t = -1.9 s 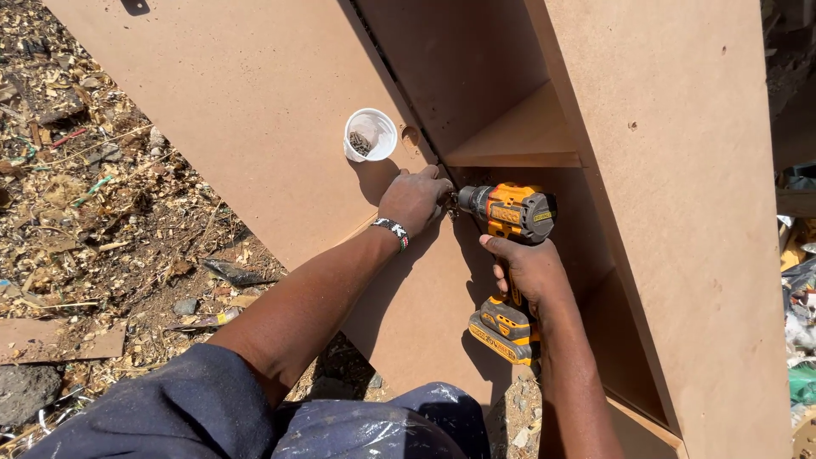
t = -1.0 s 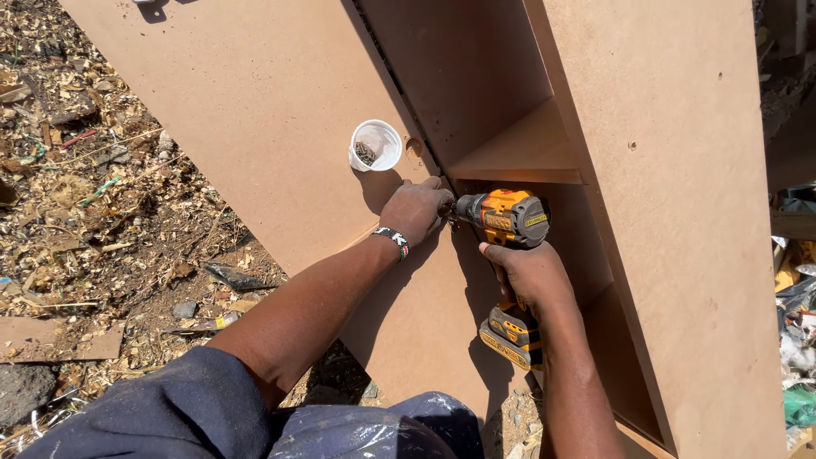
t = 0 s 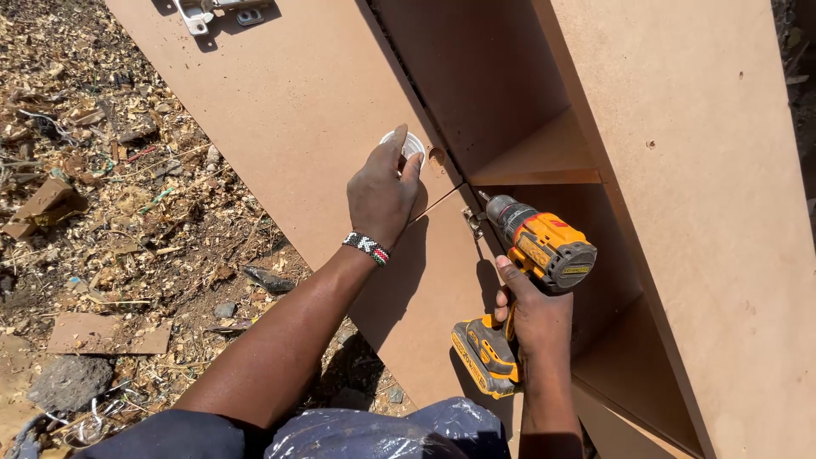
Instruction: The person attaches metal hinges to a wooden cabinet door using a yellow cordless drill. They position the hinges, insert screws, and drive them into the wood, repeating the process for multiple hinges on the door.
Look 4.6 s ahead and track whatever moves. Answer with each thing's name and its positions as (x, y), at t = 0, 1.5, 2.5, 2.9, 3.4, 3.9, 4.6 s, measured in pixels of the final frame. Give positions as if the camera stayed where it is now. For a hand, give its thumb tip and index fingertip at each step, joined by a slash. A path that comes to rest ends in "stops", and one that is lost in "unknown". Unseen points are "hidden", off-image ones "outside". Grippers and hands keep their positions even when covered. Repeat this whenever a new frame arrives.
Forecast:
yellow cordless drill: (539, 255) (556, 241) (554, 253) (555, 274) (546, 276) (554, 249) (550, 241)
left hand: (416, 157)/(402, 129) (482, 236)/(476, 225) (476, 215)/(478, 225) (488, 227)/(478, 228) (420, 160)/(416, 139) (485, 232)/(481, 222) (486, 234)/(479, 225)
right hand: (492, 260)/(498, 272) (523, 267)/(538, 300) (518, 277)/(524, 294) (514, 287)/(521, 311) (499, 275)/(502, 285) (511, 264)/(513, 263) (510, 258)/(509, 259)

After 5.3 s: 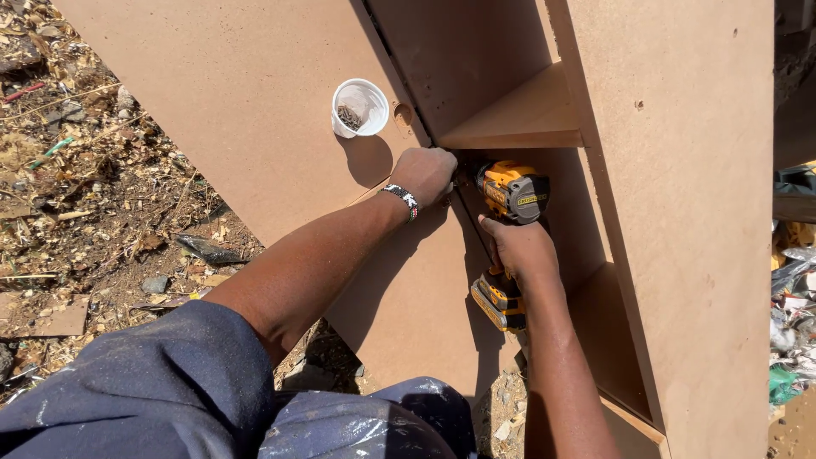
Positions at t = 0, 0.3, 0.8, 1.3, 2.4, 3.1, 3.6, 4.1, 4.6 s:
yellow cordless drill: (510, 198) (523, 190) (526, 195) (519, 210) (527, 204) (523, 200) (524, 201) (520, 194) (522, 188)
left hand: (446, 182)/(442, 173) (447, 172)/(443, 177) (445, 168)/(443, 176) (445, 172)/(445, 180) (444, 201)/(457, 179) (440, 190)/(443, 183) (442, 190)/(440, 184) (453, 177)/(446, 182) (445, 173)/(443, 179)
right hand: (482, 236)/(490, 242) (483, 216)/(487, 231) (484, 220)/(489, 234) (476, 226)/(480, 230) (483, 215)/(484, 219) (478, 214)/(478, 222) (476, 213)/(476, 220) (483, 215)/(491, 237) (476, 209)/(481, 224)

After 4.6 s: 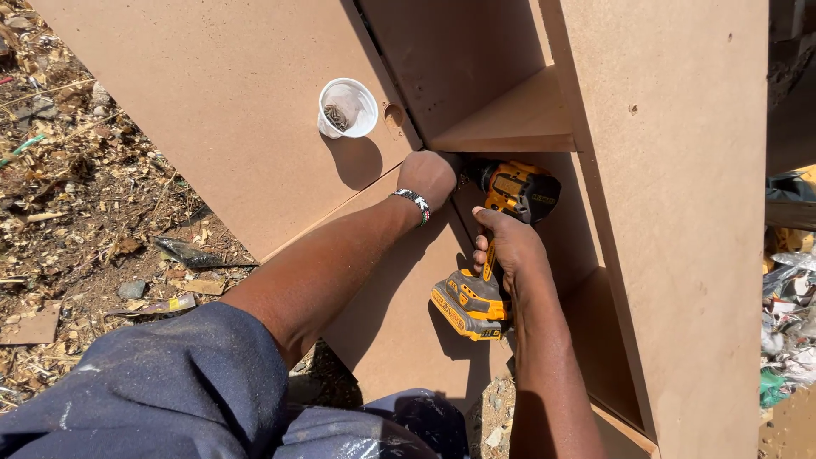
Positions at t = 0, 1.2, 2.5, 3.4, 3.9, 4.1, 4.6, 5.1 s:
yellow cordless drill: (515, 195) (528, 234) (574, 389) (561, 372) (562, 372) (563, 371) (557, 365) (563, 368)
small wooden cabinet door: (405, 300) (396, 301) (408, 275) (408, 275) (408, 275) (408, 275) (416, 278) (421, 282)
left hand: (438, 178)/(436, 184) (457, 188)/(453, 186) (480, 322)/(486, 315) (485, 322)/(493, 313) (486, 322)/(496, 310) (490, 324)/(498, 310) (497, 327)/(502, 318) (502, 328)/(502, 322)
right hand: (469, 215)/(474, 231) (481, 237)/(476, 242) (536, 391)/(536, 397) (526, 381)/(523, 382) (527, 383)/(524, 384) (528, 383)/(527, 386) stops

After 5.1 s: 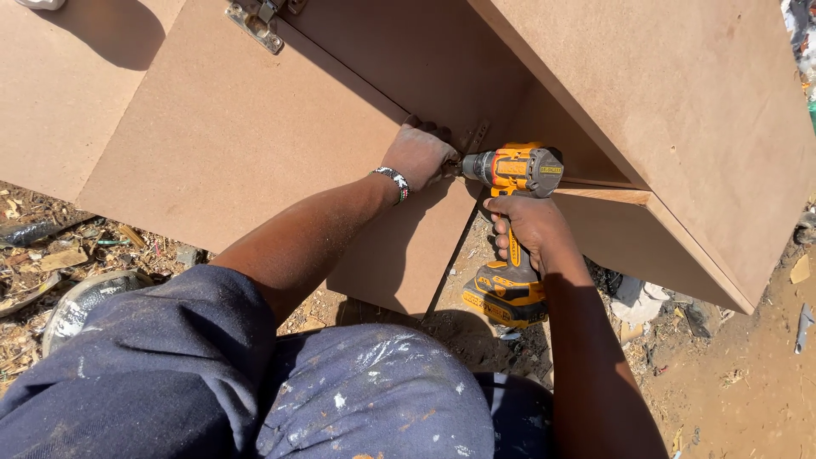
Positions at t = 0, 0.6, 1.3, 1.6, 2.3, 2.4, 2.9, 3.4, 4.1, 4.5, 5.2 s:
yellow cordless drill: (518, 176) (509, 177) (253, 69) (269, 55) (429, 123) (437, 130) (417, 127) (496, 177) (534, 200) (527, 195) (518, 192)
white plastic cup of screws: (41, 4) (41, 4) (41, 4) outside (297, 79) (294, 73) stops
small wooden cabinet door: (265, 150) (264, 150) (290, 192) stops
thin dark drill bit: hidden hidden (185, 111) (192, 75) (373, 147) (378, 159) (366, 158) (441, 197) hidden hidden hidden
left hand: (450, 171)/(448, 165) (446, 166)/(446, 163) outside (101, 17)/outside (300, 114)/(311, 104) (308, 120)/(315, 99) (322, 126)/(326, 97) (396, 185)/(389, 182) (429, 204)/(438, 176) (433, 208)/(450, 168) (446, 174)/(454, 157)
right hand: (486, 208)/(490, 219) (481, 207)/(484, 215) (185, 119)/(204, 125) (208, 95)/(220, 103) (389, 163)/(394, 163) (392, 172)/(401, 171) (371, 172)/(379, 170) (455, 209)/(464, 209) (497, 223)/(499, 231) (492, 216)/(495, 224) (489, 216)/(495, 224)

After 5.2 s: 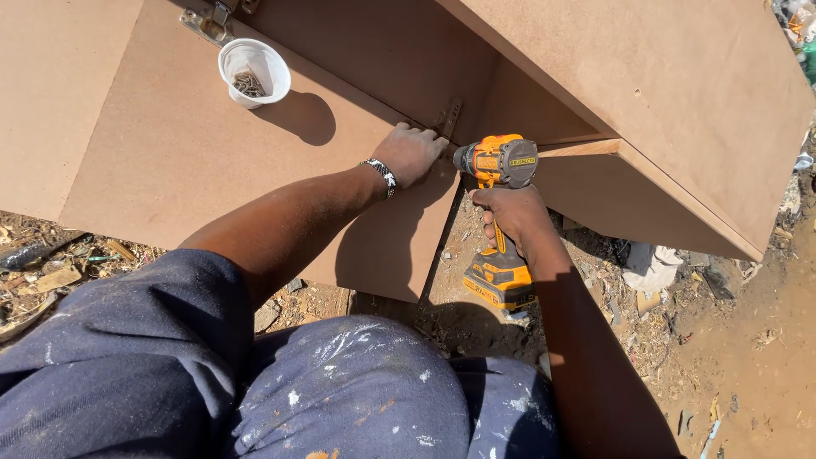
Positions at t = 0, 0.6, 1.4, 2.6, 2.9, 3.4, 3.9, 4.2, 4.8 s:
yellow cordless drill: (498, 168) (508, 167) (506, 166) (520, 169) (523, 169) (530, 170) (528, 168) (528, 168) (480, 136)
left hand: (429, 162)/(435, 145) (440, 162)/(442, 157) (435, 156)/(439, 164) (450, 158)/(449, 162) (446, 156)/(443, 161) (450, 163)/(447, 162) (453, 162)/(447, 167) (451, 166)/(445, 168) (334, 91)/(323, 84)
right hand: (473, 196)/(480, 204) (477, 196)/(482, 206) (474, 196)/(481, 204) (488, 198)/(491, 204) (489, 197)/(494, 204) (494, 201)/(496, 203) (493, 202)/(492, 202) (490, 199)/(494, 211) (438, 172)/(446, 175)

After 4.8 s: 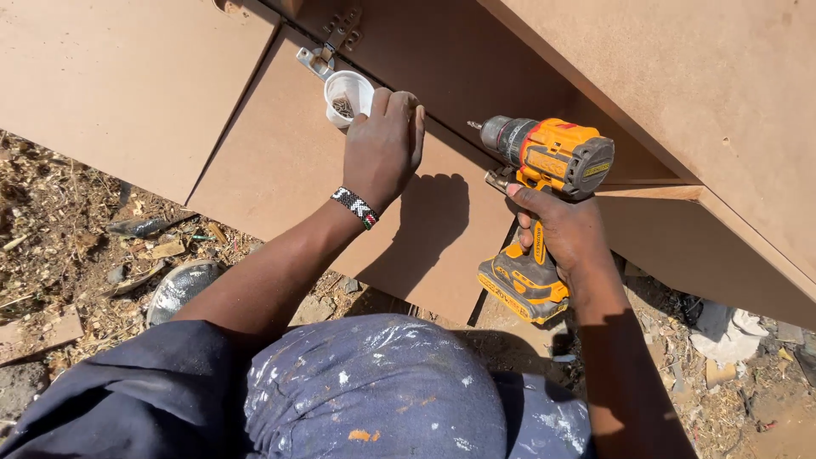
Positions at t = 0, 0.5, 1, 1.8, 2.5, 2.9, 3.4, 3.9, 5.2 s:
yellow cordless drill: (555, 164) (556, 161) (576, 179) (563, 173) (562, 167) (566, 168) (570, 167) (504, 147) (581, 172)
left hand: (420, 111)/(410, 105) (458, 138)/(442, 141) (480, 162)/(473, 173) (483, 150)/(481, 156) (516, 142)/(525, 136) (513, 145)/(519, 119) (501, 145)/(495, 134) (367, 104)/(352, 76) (508, 159)/(518, 127)
right hand: (508, 193)/(514, 198) (514, 183)/(515, 187) (537, 200)/(540, 209) (529, 196)/(530, 208) (526, 181)/(533, 202) (527, 184)/(531, 202) (526, 177)/(526, 191) (460, 169)/(459, 171) (540, 197)/(544, 204)

